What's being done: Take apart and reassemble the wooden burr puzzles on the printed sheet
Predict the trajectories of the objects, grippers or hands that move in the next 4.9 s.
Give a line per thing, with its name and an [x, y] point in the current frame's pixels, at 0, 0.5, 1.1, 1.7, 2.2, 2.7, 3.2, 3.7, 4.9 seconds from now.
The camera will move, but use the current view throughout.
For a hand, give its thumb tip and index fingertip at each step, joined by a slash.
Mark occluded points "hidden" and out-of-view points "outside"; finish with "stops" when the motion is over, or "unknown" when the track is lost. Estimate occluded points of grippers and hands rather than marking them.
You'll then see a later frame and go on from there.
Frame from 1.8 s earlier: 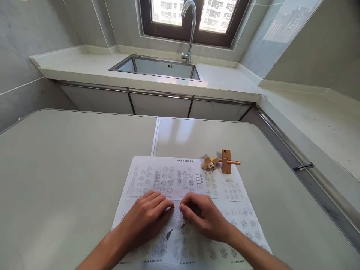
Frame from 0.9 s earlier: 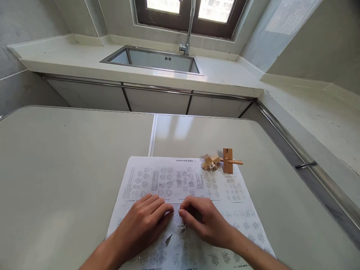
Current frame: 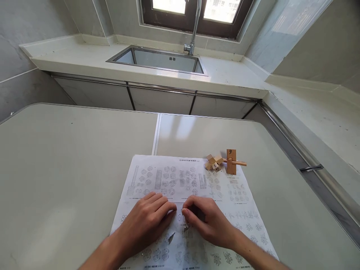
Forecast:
right hand: [183, 212]/[186, 219] [182, 212]/[186, 219] [182, 212]/[185, 219] [183, 210]/[186, 218] [197, 190]/[204, 209] [218, 174]/[224, 192] [230, 165]/[232, 178] [230, 163]/[233, 174] unknown

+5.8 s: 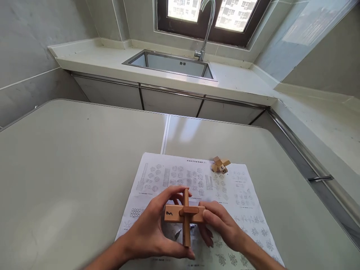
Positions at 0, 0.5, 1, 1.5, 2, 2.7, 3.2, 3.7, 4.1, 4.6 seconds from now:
flat wooden slat with side notch, marked 1: [186, 218] [187, 215] [189, 214] [185, 208] [169, 182] [152, 174] stops
flat wooden slat with side notch, marked 3: [181, 214] [180, 212] [181, 208] [189, 191] [202, 180] [191, 200] [191, 204] [190, 205] stops
flat wooden slat with closed oval slot: [190, 211] [192, 210] [194, 209] [197, 194] [203, 184] [194, 204] [192, 207] [204, 214] [202, 212] [201, 213]
left hand: [194, 259]/[188, 191] [192, 252]/[188, 190] [193, 250]/[189, 188] [184, 209]/[176, 209] [170, 183]/[167, 182] [153, 171]/[151, 171] [172, 190]/[174, 184] [180, 195]/[182, 195] [179, 193]/[181, 194] [178, 193]/[181, 194]
right hand: [203, 211]/[197, 231] [198, 204]/[194, 222] [199, 208]/[186, 219] [198, 207]/[193, 218] [208, 191]/[199, 198] [206, 207]/[199, 206] [208, 213]/[192, 188] [206, 207]/[202, 200] [204, 205]/[196, 194] [205, 204]/[197, 199]

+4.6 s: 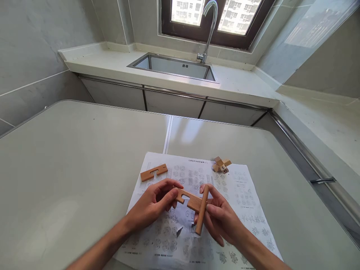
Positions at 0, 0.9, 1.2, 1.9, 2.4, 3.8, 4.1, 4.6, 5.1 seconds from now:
flat wooden slat with side notch, marked 3: [190, 200] [188, 194] [179, 183] [184, 196] [183, 197] [149, 180] stops
flat wooden slat with closed oval slot: [202, 209] [205, 208] [200, 195] [197, 198] [194, 203] [163, 179] stops
left hand: [180, 190]/[183, 192] [177, 185]/[178, 186] [174, 186]/[173, 183] [180, 202]/[183, 194] [184, 207]/[186, 198] [174, 203]/[187, 208] [181, 212]/[184, 221] stops
right hand: [206, 201]/[198, 197] [204, 197]/[199, 191] [203, 191]/[204, 190] [202, 195]/[199, 182] [198, 199]/[193, 187] [197, 203]/[190, 194] [196, 203]/[189, 196] stops

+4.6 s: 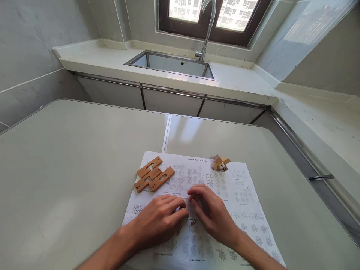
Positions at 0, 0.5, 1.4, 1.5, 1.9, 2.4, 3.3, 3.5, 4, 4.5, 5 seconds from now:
notched square wooden bar: [220, 164] [220, 164] [220, 164] [220, 164] [220, 164] [220, 164] [219, 162] [215, 163] [204, 173] [186, 198] [183, 206]
notched square wooden bar with narrow neck: [222, 163] [222, 163] [222, 163] [222, 163] [222, 163] [222, 163] [220, 161] [215, 163] [203, 172] [186, 197] [183, 204]
notched square wooden bar, marked 2: [222, 166] [222, 166] [222, 166] [222, 166] [222, 166] [222, 166] [220, 165] [215, 162] [204, 171] [188, 198] [186, 204]
left hand: [179, 210]/[182, 219] [179, 210]/[183, 218] [180, 210]/[182, 219] [179, 211]/[183, 219] [180, 211]/[184, 219] [180, 211]/[183, 219] [178, 211]/[183, 219] [179, 211]/[183, 219] [178, 210]/[186, 216] [190, 219]/[180, 185] [195, 239]/[189, 193]
right hand: [195, 201]/[188, 196] [195, 201]/[188, 196] [196, 200]/[188, 195] [196, 199]/[189, 193] [209, 181]/[213, 166] [214, 173]/[220, 161] [215, 172]/[221, 163] [214, 173]/[218, 168] [208, 184]/[211, 183] [199, 230]/[201, 223] [201, 214]/[193, 210]

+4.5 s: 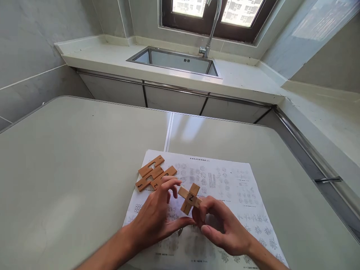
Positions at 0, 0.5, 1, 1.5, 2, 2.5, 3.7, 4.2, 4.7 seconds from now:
notched square wooden bar: [190, 199] [187, 207] [188, 222] [186, 224] [188, 223] [188, 216] [187, 211] [189, 211] [192, 211]
notched square wooden bar with narrow neck: [189, 197] [186, 206] [194, 221] [192, 223] [192, 217] [194, 211] [191, 205] stops
notched square wooden bar, marked 2: [192, 199] [190, 205] [185, 215] [182, 216] [184, 209] [186, 201] [187, 198] [191, 200] [195, 202]
left hand: [193, 220]/[183, 185] [197, 240]/[192, 193] [202, 267]/[195, 205] [202, 267]/[191, 208] [203, 258]/[190, 205] [201, 243]/[191, 197] [200, 237]/[189, 193] [199, 236]/[188, 192] [197, 236]/[188, 191]
right hand: [202, 231]/[204, 224] [204, 215]/[196, 211] [192, 223]/[186, 227] [195, 219]/[189, 218] [192, 215]/[191, 212] [190, 217]/[188, 204] [198, 200]/[192, 198] [199, 199]/[192, 198] [203, 204]/[195, 202]

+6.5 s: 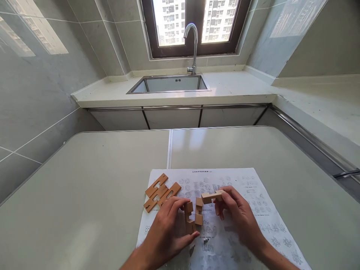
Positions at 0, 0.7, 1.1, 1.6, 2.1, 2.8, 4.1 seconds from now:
notched square wooden bar: [190, 218] [190, 215] [191, 215] [193, 215] [190, 218] [187, 226] [161, 221]
notched square wooden bar with narrow neck: [199, 211] [199, 211] [199, 211] [200, 212] [197, 216] [193, 225] [168, 216]
notched square wooden bar, marked 2: [213, 197] [216, 213] [210, 213] [209, 212] [203, 215] [197, 219] [176, 212]
left hand: [194, 234]/[191, 205] [193, 228]/[190, 201] [193, 228]/[192, 197] [193, 228]/[196, 197] [193, 227]/[197, 198] [192, 230]/[203, 211] [140, 173]/[143, 173]
right hand: [222, 191]/[216, 200] [215, 198]/[208, 204] [212, 199]/[205, 201] [211, 200]/[204, 200] [206, 212]/[199, 202] [204, 226]/[197, 218] [206, 218]/[199, 218]

